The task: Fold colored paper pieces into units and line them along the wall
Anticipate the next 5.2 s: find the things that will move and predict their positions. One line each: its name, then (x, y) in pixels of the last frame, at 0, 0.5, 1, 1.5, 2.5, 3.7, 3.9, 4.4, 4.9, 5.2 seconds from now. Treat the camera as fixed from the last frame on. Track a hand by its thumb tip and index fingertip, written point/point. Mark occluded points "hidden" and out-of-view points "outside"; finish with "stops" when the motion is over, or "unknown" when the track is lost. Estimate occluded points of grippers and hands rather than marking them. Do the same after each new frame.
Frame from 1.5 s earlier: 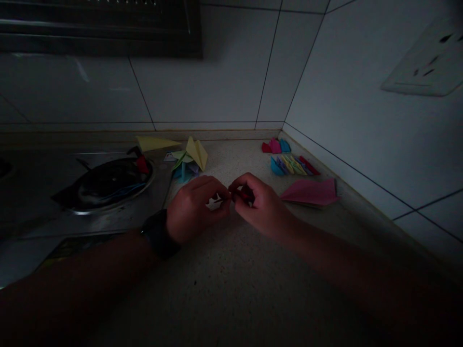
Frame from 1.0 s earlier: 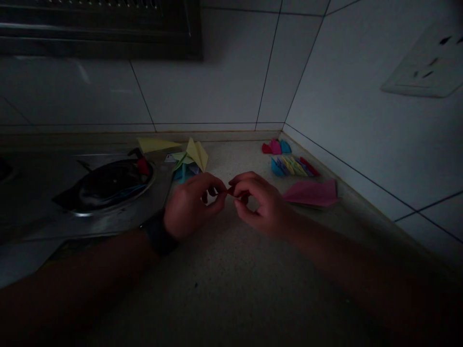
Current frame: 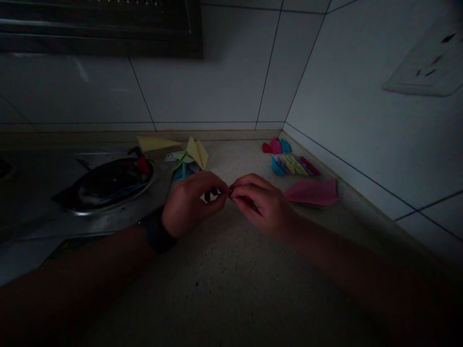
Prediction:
red folded paper unit: (231, 192) (231, 187) (229, 188) (228, 190) (230, 191) (232, 189) (231, 189) (232, 192) (232, 180) (232, 181)
left hand: (225, 195)/(228, 195) (223, 192)/(226, 189) (224, 192)/(227, 189) (222, 193)/(226, 191) (223, 193)/(225, 191) (226, 197)/(229, 194) (225, 195)/(229, 193) (226, 196)/(230, 195) (222, 185)/(221, 184) (222, 183)/(220, 184)
right hand: (237, 200)/(230, 200) (239, 196)/(232, 185) (238, 195)/(228, 188) (237, 197)/(228, 190) (238, 196)/(233, 193) (241, 191)/(235, 188) (239, 193)/(234, 190) (238, 195)/(233, 194) (244, 182)/(242, 179) (246, 180)/(244, 179)

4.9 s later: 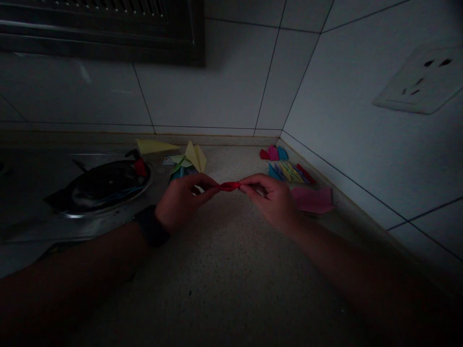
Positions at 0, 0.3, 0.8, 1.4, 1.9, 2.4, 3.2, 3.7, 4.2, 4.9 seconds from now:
red folded paper unit: (229, 186) (230, 186) (227, 189) (226, 187) (225, 191) (225, 196) (225, 203) (221, 190) (221, 185) (245, 167)
left hand: (219, 190)/(218, 189) (219, 188)/(218, 189) (213, 181)/(215, 181) (216, 181)/(215, 182) (223, 195)/(226, 187) (221, 200)/(228, 190) (222, 208)/(231, 189) (221, 196)/(221, 184) (219, 188)/(215, 178) (210, 181)/(210, 178)
right hand: (242, 188)/(240, 185) (243, 186)/(241, 185) (241, 188)/(242, 186) (239, 191)/(239, 190) (236, 199)/(236, 192) (234, 204)/(233, 198) (231, 210)/(228, 210) (233, 201)/(236, 196) (235, 203)/(235, 203) (245, 187)/(245, 194)

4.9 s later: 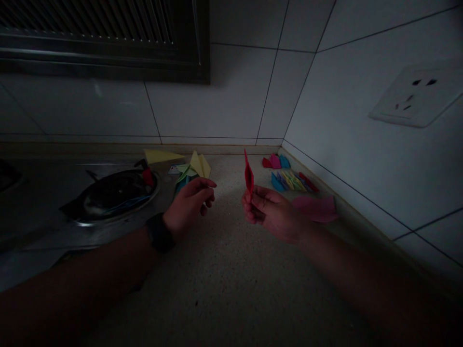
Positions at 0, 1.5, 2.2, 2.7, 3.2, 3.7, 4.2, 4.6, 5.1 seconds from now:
red folded paper unit: (249, 177) (271, 183) stops
left hand: (215, 190)/(215, 188) (229, 212)/(232, 212) (230, 214)/(234, 214) (232, 216)/(235, 217) (231, 226)/(237, 227) stops
right hand: (249, 197)/(249, 204) (274, 190)/(284, 196) (272, 184)/(287, 195) (271, 185)/(286, 195) (272, 185)/(286, 195) (277, 191)/(284, 190) (277, 191)/(285, 191) (278, 192)/(285, 191) (254, 213)/(263, 217)

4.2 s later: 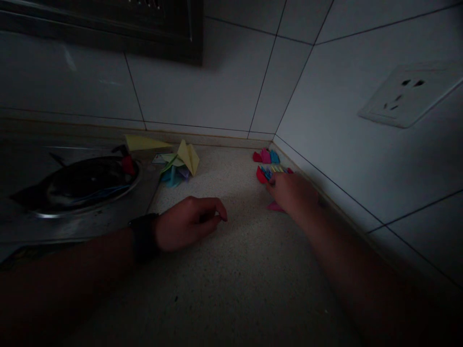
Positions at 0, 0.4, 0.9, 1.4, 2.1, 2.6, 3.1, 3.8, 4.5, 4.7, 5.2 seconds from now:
light green paper airplane: (171, 161) (171, 161) (171, 161) (171, 161) (171, 161) (169, 159) (163, 146) (148, 119) (210, 199) (208, 191) (209, 183)
left hand: (217, 221)/(224, 223) (218, 218)/(224, 221) (217, 221)/(224, 222) (216, 227)/(224, 227) (170, 169)/(177, 167) (167, 171)/(174, 149) unknown
right hand: (266, 185)/(273, 186) (266, 185)/(274, 185) (242, 206)/(251, 210) (231, 231)/(240, 231) (230, 226)/(240, 230) (230, 226)/(240, 229) (229, 226)/(240, 229) (230, 219)/(240, 222) (238, 193)/(240, 189) (234, 196)/(233, 192) (235, 193)/(234, 192)

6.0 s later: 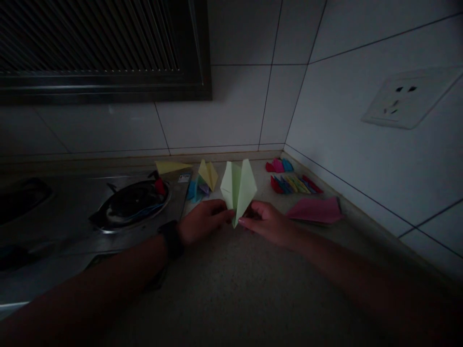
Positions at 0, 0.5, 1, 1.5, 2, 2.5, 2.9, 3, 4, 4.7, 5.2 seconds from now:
light green paper airplane: (238, 190) (236, 192) (237, 188) (237, 185) (230, 191) (237, 200) (237, 200) (236, 199) (235, 196) (242, 196) (243, 196)
left hand: (235, 212)/(232, 221) (236, 221)/(236, 222) (236, 217)/(238, 218) (235, 214)/(237, 215) (230, 204)/(232, 210) (232, 213)/(232, 223) (231, 211)/(231, 216) (230, 209)/(228, 214) (221, 197)/(220, 201) stops
right hand: (239, 220)/(239, 218) (239, 223)/(238, 222) (240, 219)/(244, 221) (241, 215)/(246, 219) (249, 202)/(249, 203) (257, 193)/(257, 181) (254, 195)/(253, 198) (254, 195)/(253, 198) (256, 198)/(256, 196) (267, 193)/(263, 184) (261, 204)/(262, 187)

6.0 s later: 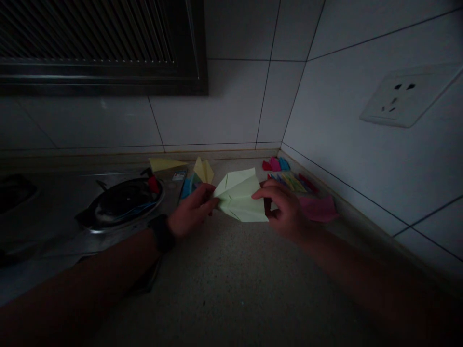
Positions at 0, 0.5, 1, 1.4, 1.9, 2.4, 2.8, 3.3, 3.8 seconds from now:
light green paper airplane: (240, 197) (236, 201) (236, 202) (244, 185) (243, 184) (238, 190) (238, 189) (242, 191) (240, 195)
left hand: (219, 199)/(218, 196) (218, 201)/(218, 197) (220, 201)/(219, 199) (214, 200)/(214, 188) (218, 198)/(217, 200) (214, 194)/(213, 201) (214, 193)/(213, 200) (213, 191)/(216, 198) (216, 197)/(218, 200)
right hand: (263, 206)/(254, 200) (254, 215)/(247, 211) (254, 214)/(247, 210) (260, 187)/(260, 186) (261, 182)/(259, 187) (260, 186)/(263, 181) (259, 188)/(258, 184) (266, 182)/(264, 182) (264, 184)/(261, 184)

